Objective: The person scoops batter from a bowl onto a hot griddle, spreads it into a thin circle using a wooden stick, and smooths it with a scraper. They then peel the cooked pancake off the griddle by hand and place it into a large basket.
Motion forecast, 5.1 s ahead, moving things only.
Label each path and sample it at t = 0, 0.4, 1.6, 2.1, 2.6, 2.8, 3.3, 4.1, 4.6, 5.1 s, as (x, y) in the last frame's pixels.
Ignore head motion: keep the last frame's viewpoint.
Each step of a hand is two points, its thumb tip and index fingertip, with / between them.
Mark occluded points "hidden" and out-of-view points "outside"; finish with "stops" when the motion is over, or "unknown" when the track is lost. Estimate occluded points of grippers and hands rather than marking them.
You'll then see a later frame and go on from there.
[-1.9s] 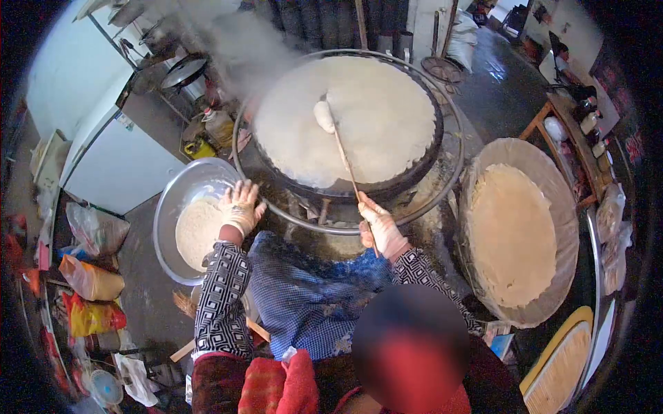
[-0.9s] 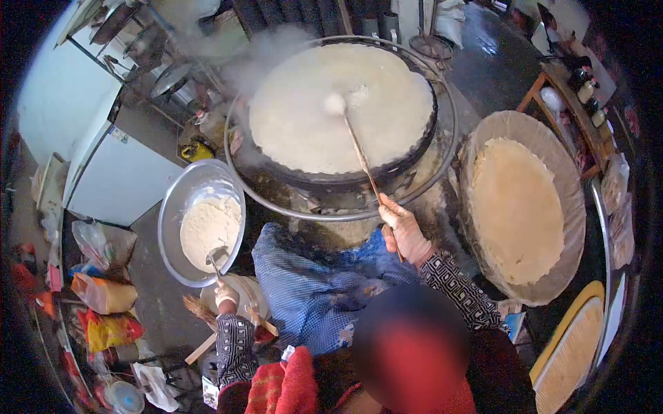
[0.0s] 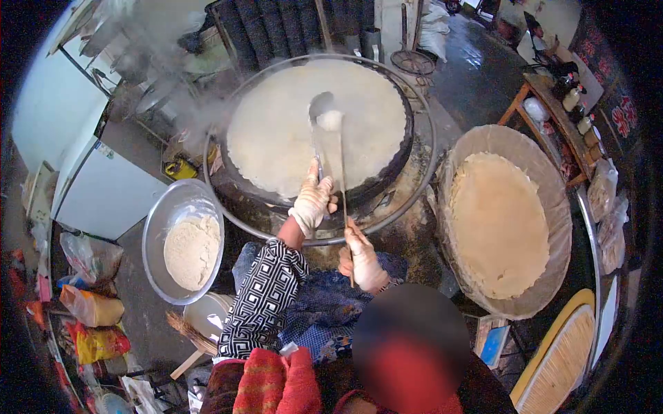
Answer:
thin wooden spreading stick: (345, 202) (319, 174) (385, 133) (324, 175) (383, 147) (360, 159) (336, 148) (354, 155) (304, 195) (368, 127)
metal ladle with blue handle: (319, 140) hidden (197, 278) stops
round rotating griddle with ring handle: (318, 132) (318, 132) (315, 135) (304, 131) (309, 138) (305, 137) (292, 144) (288, 146) (281, 156) (294, 146)
left hand: (329, 179)/(313, 160) (272, 192)/(279, 191) (250, 232)/(246, 212) (291, 246)/(278, 237) (292, 243)/(282, 235) (318, 247)/(306, 239) (340, 253)/(327, 240) (240, 226)/(238, 212) (334, 247)/(332, 235) (260, 239)/(257, 234)
right hand: (349, 231)/(346, 220) (347, 224)/(349, 202) (394, 164)/(395, 153) (353, 220)/(348, 204) (385, 198)/(382, 188) (377, 211)/(375, 194) (375, 192)/(366, 173) (398, 204)/(388, 183) (341, 245)/(337, 229) (409, 167)/(402, 151)

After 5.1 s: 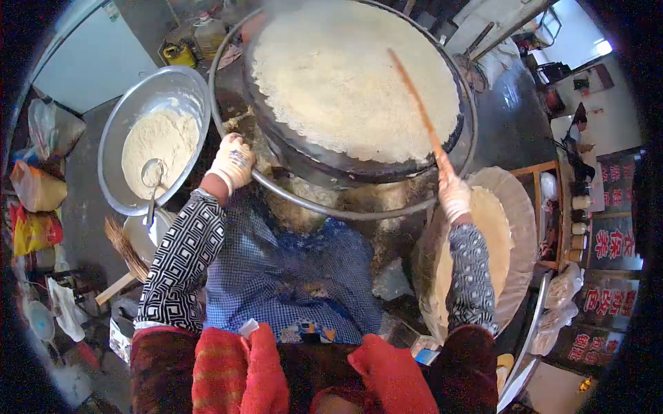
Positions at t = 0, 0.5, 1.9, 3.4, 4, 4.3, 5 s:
thin wooden spreading stick: (423, 112) (458, 116) (153, 280) hidden hidden hidden hidden
long wide wooden paddle: (184, 281) (184, 281) (184, 281) (446, 167) (430, 216) (385, 154) (410, 191)
round rotating griddle with ring handle: (352, 89) (350, 88) (166, 201) (372, 89) (361, 87) stops
left hand: (247, 171)/(246, 163) (230, 148)/(230, 139) (304, 254)/(306, 249) (341, 213)/(329, 209) (426, 200)/(444, 165) (383, 135)/(387, 103) (410, 197)/(427, 146)
right hand: (440, 173)/(442, 155) (457, 157)/(462, 144) (200, 306)/(212, 286) (416, 292)/(422, 274) (421, 295)/(425, 276) (404, 229)/(397, 210) (381, 296)/(397, 273)

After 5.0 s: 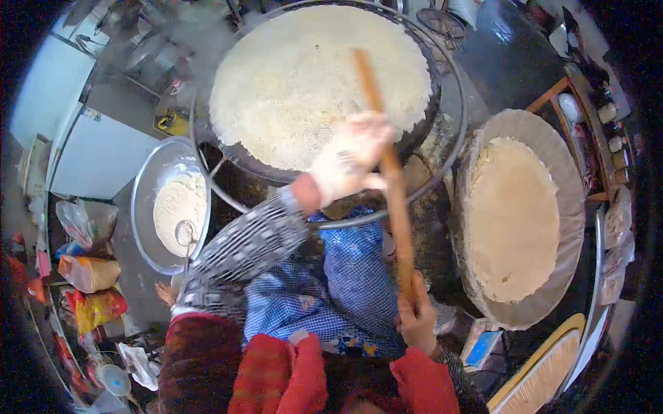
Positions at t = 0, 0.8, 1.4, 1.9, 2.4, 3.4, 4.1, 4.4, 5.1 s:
long wide wooden paddle: (394, 181) (291, 168) (270, 187) (407, 161) (258, 172) (287, 190) (319, 184) (445, 179) (265, 175)
left hand: (389, 190)/(389, 128) (235, 200)/(225, 172) (330, 254)/(329, 228) (398, 149)/(401, 114) (242, 153)/(235, 128) (276, 168)/(265, 137) (293, 231)/(283, 219) (437, 172)/(442, 129) (258, 157)/(243, 130)
right hand: (395, 300)/(408, 272) (333, 255)/(335, 227) (327, 270)/(325, 240) (421, 251)/(416, 230) (304, 237)/(301, 213) (333, 263)/(332, 238) (367, 294)/(370, 265) (435, 289)/(444, 263) (320, 240)/(313, 218)

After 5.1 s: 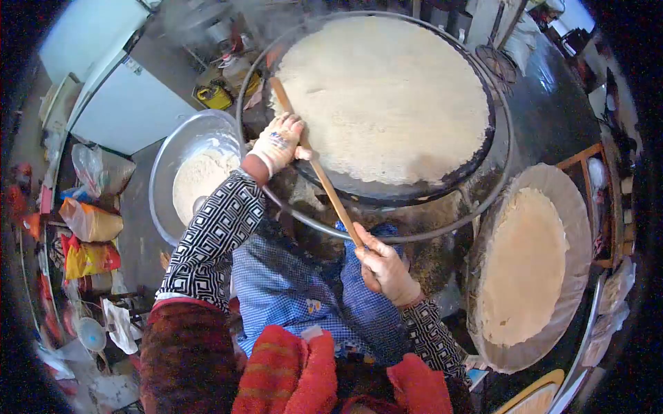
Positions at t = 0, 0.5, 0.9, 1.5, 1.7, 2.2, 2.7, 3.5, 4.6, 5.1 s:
long wide wooden paddle: (321, 176) (307, 162) (369, 207) (408, 208) (373, 208) (329, 176) (328, 183) (383, 162) (427, 174) (346, 185)
left hand: (311, 154)/(301, 124) (309, 225)/(303, 218) (365, 273)/(367, 241) (398, 198)/(405, 161) (369, 212)/(368, 164) (298, 217)/(294, 203) (362, 274)/(365, 247) (376, 148)/(377, 119) (423, 181)/(420, 145) (276, 203)/(269, 175)
right hand: (362, 252)/(357, 229) (350, 244)/(351, 215) (393, 313)/(399, 289) (424, 303)/(419, 281) (399, 304)/(396, 280) (359, 251)/(362, 227) (362, 273)/(365, 246) (403, 249)/(397, 228) (447, 281)/(443, 258) (390, 283)/(395, 257)

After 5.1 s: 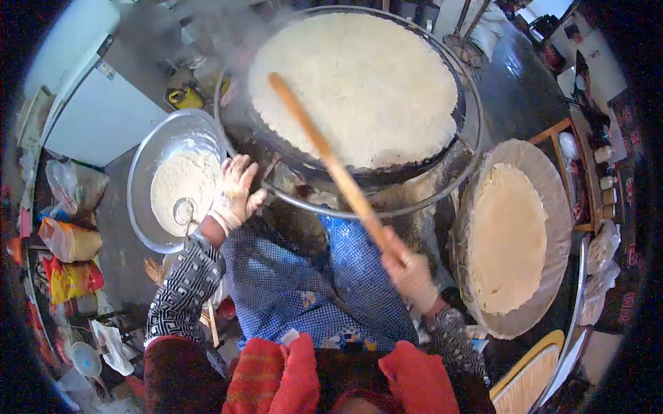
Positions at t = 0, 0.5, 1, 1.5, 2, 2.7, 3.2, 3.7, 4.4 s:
long wide wooden paddle: (334, 166) (372, 146) (405, 187) (355, 134) (372, 172) (317, 142) (428, 190) (308, 182) (318, 192)
left hand: (264, 191)/(255, 163) (307, 210)/(296, 199) (418, 212)/(432, 161) (354, 111)/(352, 90) (391, 184)/(392, 128) (317, 123)/(314, 96) (427, 187)/(439, 148) (291, 183)/(278, 145) (345, 231)/(341, 204)
right hand: (386, 256)/(388, 230) (395, 218)/(393, 198) (420, 303)/(428, 278) (393, 197)/(387, 182) (396, 276)/(409, 249) (376, 206)/(369, 186) (428, 280)/(429, 262) (366, 262)/(369, 235) (375, 287)/(376, 263)

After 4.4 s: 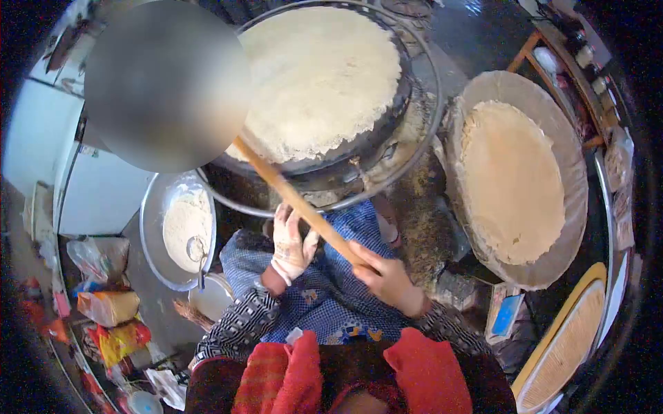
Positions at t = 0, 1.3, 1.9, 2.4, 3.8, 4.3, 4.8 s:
long wide wooden paddle: (290, 197) (267, 204) (348, 114) (270, 315) (235, 344) stops
blue scraper with metal blade: (506, 315) (506, 315) hidden hidden (494, 310) (393, 253) (279, 171)
left hand: (314, 227)/(300, 203) (236, 199)/(215, 173) (320, 222)/(310, 220) (339, 261)/(332, 255) (341, 254)/(334, 239) (316, 250)/(309, 234) (212, 191)/(212, 180)
right hand: (356, 274)/(352, 250) (332, 248)/(327, 222) (372, 184)/(366, 169) (239, 371)/(232, 351) (498, 305)/(514, 307) (419, 249)/(417, 239) (308, 163)/(305, 159)

